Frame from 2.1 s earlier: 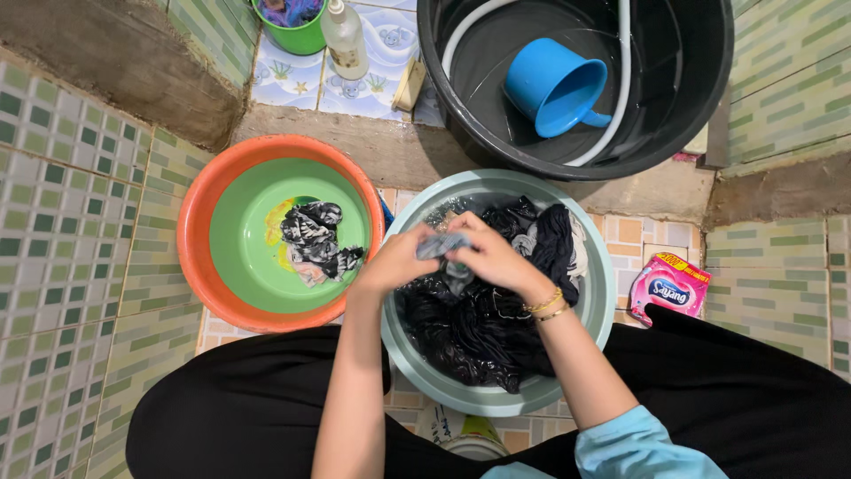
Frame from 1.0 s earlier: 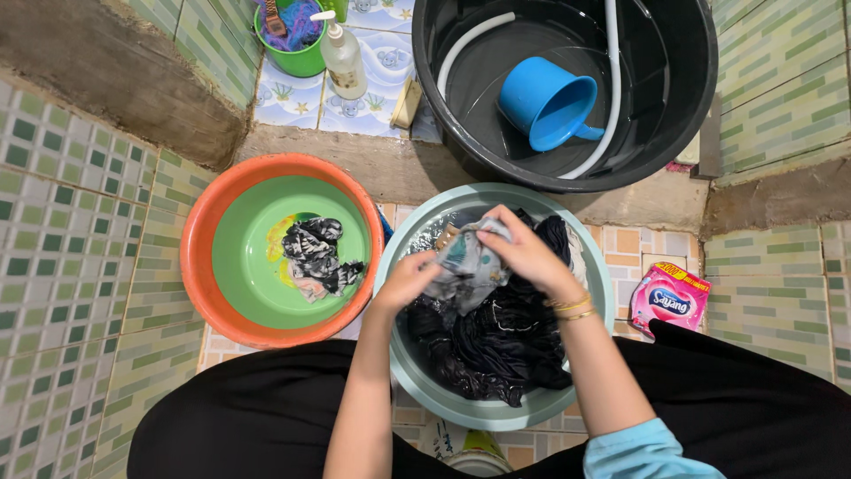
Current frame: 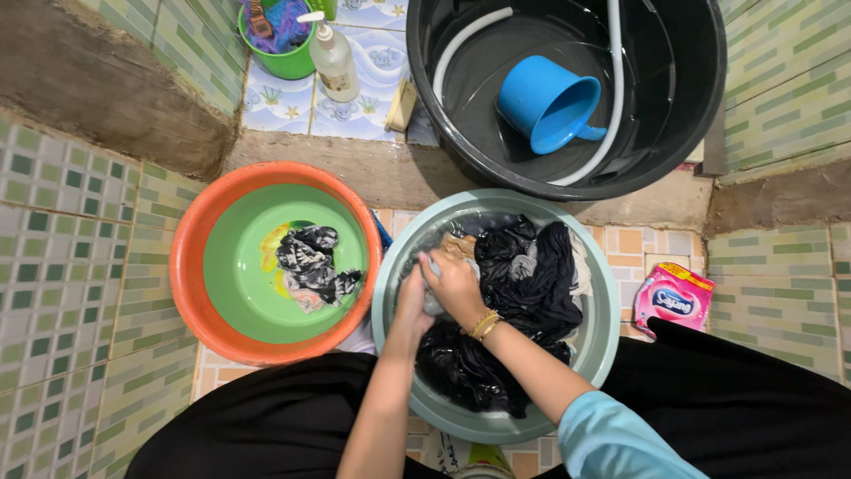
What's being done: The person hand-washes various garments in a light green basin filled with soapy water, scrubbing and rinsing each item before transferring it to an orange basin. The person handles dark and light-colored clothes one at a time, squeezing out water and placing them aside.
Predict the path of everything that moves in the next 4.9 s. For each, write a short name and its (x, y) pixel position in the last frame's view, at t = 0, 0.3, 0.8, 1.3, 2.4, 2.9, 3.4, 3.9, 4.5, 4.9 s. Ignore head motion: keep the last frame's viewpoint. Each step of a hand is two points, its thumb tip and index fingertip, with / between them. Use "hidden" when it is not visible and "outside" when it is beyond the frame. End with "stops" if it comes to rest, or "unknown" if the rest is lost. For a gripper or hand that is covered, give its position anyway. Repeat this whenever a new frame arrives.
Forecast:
gray-blue patterned garment: (435, 290) (416, 268) (428, 289) (435, 268) (445, 297) (434, 318) (438, 313) (438, 308) (435, 285) (446, 276)
left hand: (418, 260)/(434, 263) (404, 265)/(410, 257) (410, 258)/(423, 256) (419, 243)/(422, 263) (421, 265)/(412, 258) (401, 275)/(416, 270) (419, 259)/(430, 270) (422, 290)/(413, 261) (424, 292)/(419, 271) (421, 299)/(421, 282)
right hand: (420, 259)/(428, 259) (428, 293)/(426, 272) (411, 304)/(422, 294) (461, 242)/(463, 256) (456, 265)/(463, 264) (407, 284)/(416, 275) (431, 266)/(439, 257) (436, 280)/(431, 269) (445, 294)/(450, 273) (437, 295)/(434, 283)

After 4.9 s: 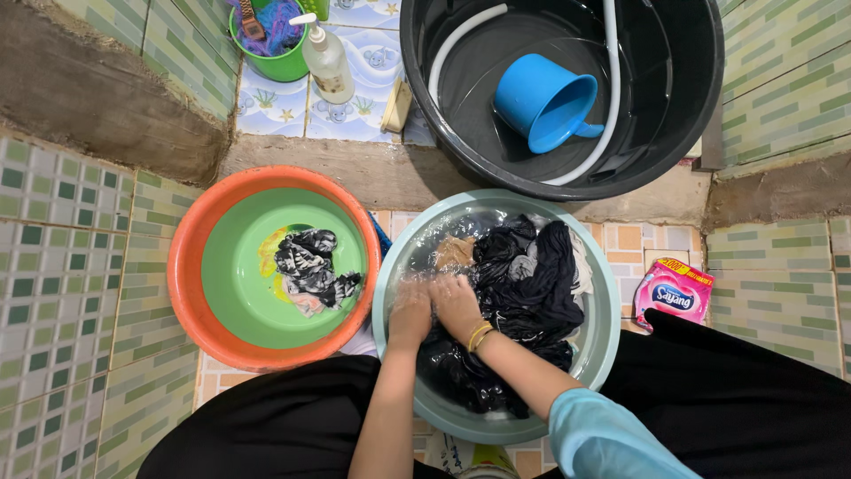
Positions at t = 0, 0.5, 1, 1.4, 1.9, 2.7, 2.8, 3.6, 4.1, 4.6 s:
gray-blue patterned garment: (448, 279) (463, 268) (495, 288) (496, 291) (497, 294) (324, 302) stops
black and white garment: (553, 267) (553, 267) (553, 267) (553, 267) (553, 267) (553, 267) (553, 267) (505, 266) (466, 288) (457, 295)
left hand: (423, 301)/(422, 285) (455, 287)/(447, 248) (499, 275)/(475, 252) (532, 285)/(525, 285) (514, 266)/(501, 259) (409, 279)/(408, 264) (451, 280)/(452, 269) (498, 262)/(494, 254) (460, 294)/(460, 272) (436, 289)/(432, 276)
right hand: (439, 297)/(436, 286) (496, 240)/(470, 244) (529, 261)/(496, 265) (538, 269)/(504, 290) (535, 260)/(499, 267) (438, 282)/(426, 287) (460, 277)/(455, 277) (482, 317)/(485, 282) (484, 295)/(495, 276) (491, 307)/(494, 278)

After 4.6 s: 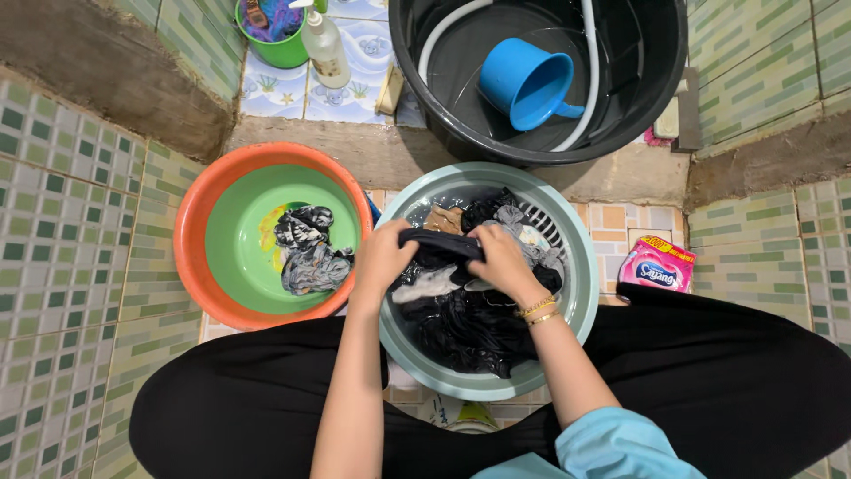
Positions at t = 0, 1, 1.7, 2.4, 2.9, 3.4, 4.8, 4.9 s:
black and white garment: (436, 253) (422, 270) (443, 244) (422, 246) (434, 247) (420, 271) (422, 246) (425, 245)
left hand: (413, 240)/(410, 230) (413, 256)/(415, 247) (417, 238)/(415, 229) (397, 232)/(411, 233) (414, 222)/(423, 237) (413, 241)/(398, 241) (422, 275)/(417, 261) (415, 257)/(409, 235)
right hand: (466, 259)/(467, 231) (429, 254)/(431, 249) (455, 216)/(449, 220) (411, 238)/(415, 224) (429, 206)/(433, 210) (419, 249)/(420, 238) (434, 254)/(444, 247) (438, 248)/(443, 219)

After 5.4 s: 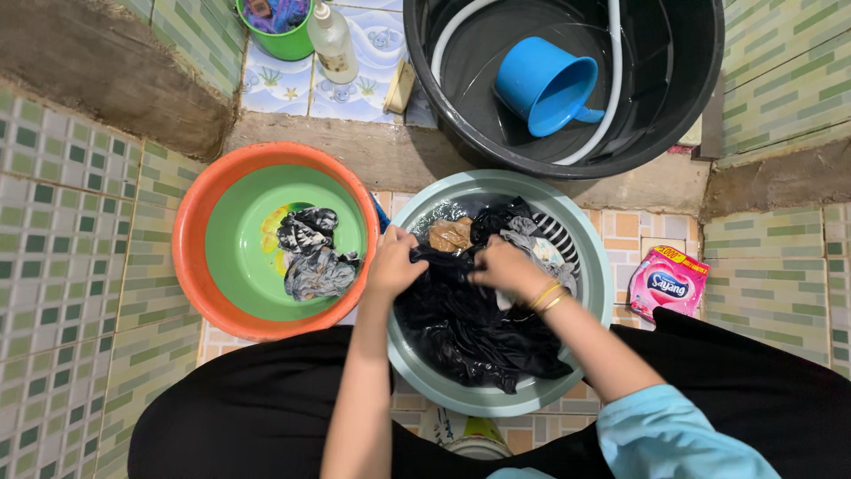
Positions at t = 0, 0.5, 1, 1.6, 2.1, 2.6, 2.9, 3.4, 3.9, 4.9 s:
black and white garment: (448, 277) (426, 269) (424, 279) (463, 264) (453, 267) (420, 256) (418, 269) (450, 276) (453, 244) (426, 273)
left hand: (424, 262)/(415, 247) (427, 263)/(413, 240) (423, 236)/(435, 235) (451, 275)/(438, 269) (425, 249)/(413, 245) (424, 260)/(414, 242) (408, 232)/(420, 236) (435, 255)/(438, 225) (454, 229)/(446, 215) (421, 255)/(418, 245)
right hand: (469, 280)/(476, 266) (434, 265)/(420, 243) (417, 274)/(422, 264) (450, 234)/(464, 243) (474, 244)/(474, 231) (433, 251)/(427, 233) (407, 272)/(417, 260) (444, 223)/(463, 214) (449, 285)/(453, 234) (431, 264)/(433, 254)

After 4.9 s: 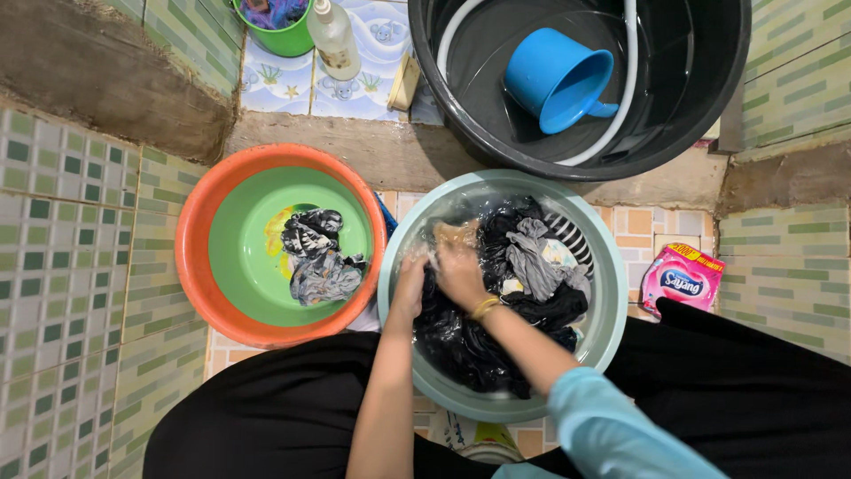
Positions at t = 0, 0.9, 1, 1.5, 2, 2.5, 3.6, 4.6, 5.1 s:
black and white garment: (429, 273) (434, 271) (432, 267) (462, 238) (508, 261) (497, 257) (551, 253) (497, 222) (306, 237)
left hand: (424, 255)/(422, 244) (431, 272)/(416, 248) (430, 272)/(417, 249) (467, 276)/(449, 215) (467, 297)/(471, 265) (517, 305)/(528, 250) (536, 336)/(521, 241) (494, 289)/(467, 219) (318, 264)/(288, 241)
right hand: (435, 264)/(437, 254) (446, 271)/(444, 258) (443, 268)/(442, 255) (462, 246)/(464, 240) (545, 252)/(531, 251) (475, 316)/(498, 246) (531, 268)/(529, 268) (491, 232)/(483, 215) (420, 260)/(419, 257)

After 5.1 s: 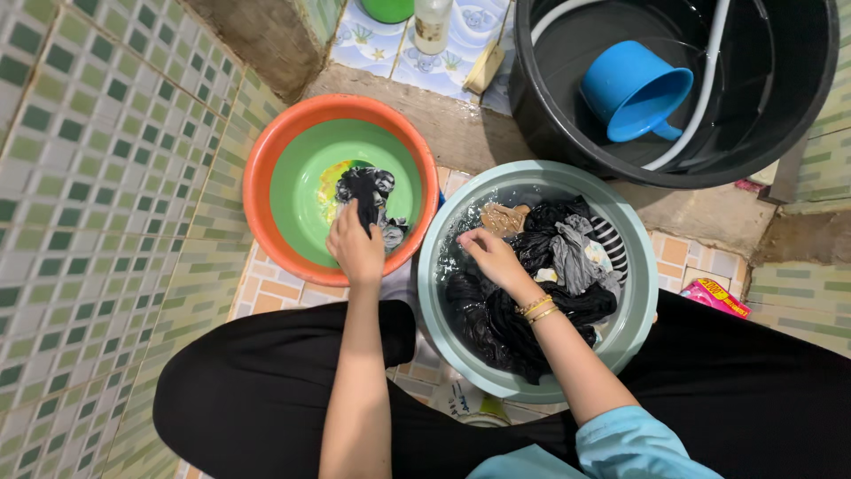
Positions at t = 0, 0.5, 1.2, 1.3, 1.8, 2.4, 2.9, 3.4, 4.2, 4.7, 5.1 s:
black and white garment: (362, 200) (357, 231) stops
tan garment: (504, 218) (489, 243) (516, 233) (513, 240) (519, 256) (511, 253) (507, 251) (509, 261) (512, 258) (498, 271) (488, 276)
left hand: (372, 223)/(352, 195) (478, 246)/(486, 230) (539, 240)/(518, 241) (526, 244)/(508, 247) (523, 245)/(510, 249) (491, 256)/(493, 242) (479, 226)/(481, 225) (470, 292)/(474, 284) (492, 254)/(479, 246) (500, 263)/(484, 269) (477, 265)/(465, 254)
right hand: (465, 242)/(462, 241) (491, 247)/(498, 246) (537, 240)/(542, 239) (529, 243)/(534, 243) (541, 252)/(547, 258) (550, 245)/(547, 247) (547, 254)/(568, 254) (550, 283)/(553, 274) (537, 258)/(540, 254) (537, 258)/(538, 263) (515, 279)/(539, 274)

